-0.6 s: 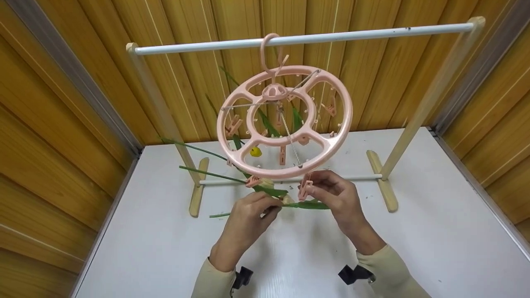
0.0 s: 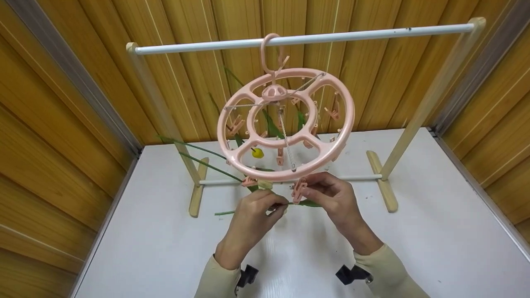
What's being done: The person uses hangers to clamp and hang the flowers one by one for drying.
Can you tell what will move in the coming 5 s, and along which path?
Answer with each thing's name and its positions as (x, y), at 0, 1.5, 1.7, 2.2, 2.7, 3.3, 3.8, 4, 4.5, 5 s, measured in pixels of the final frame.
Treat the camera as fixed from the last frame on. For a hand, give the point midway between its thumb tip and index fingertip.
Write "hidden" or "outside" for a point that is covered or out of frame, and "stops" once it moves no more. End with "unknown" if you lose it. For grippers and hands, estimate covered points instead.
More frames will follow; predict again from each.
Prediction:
pink round clip hanger: (284, 123) (283, 122) (283, 122) (283, 122) (281, 120) (280, 118) (279, 117) stops
cream tulip with green stem: (284, 204) (284, 201) (284, 201) (284, 200) (282, 199) (281, 198) (277, 195) (274, 193) (280, 191) (285, 187)
left hand: (290, 209) (292, 205) (292, 204) (291, 204) (288, 203) (289, 200) (298, 212) (301, 224) (293, 230) (274, 224)
right hand: (307, 189) (304, 191) (303, 192) (303, 192) (301, 191) (299, 187) (299, 183) (301, 182) (313, 177) (322, 175)

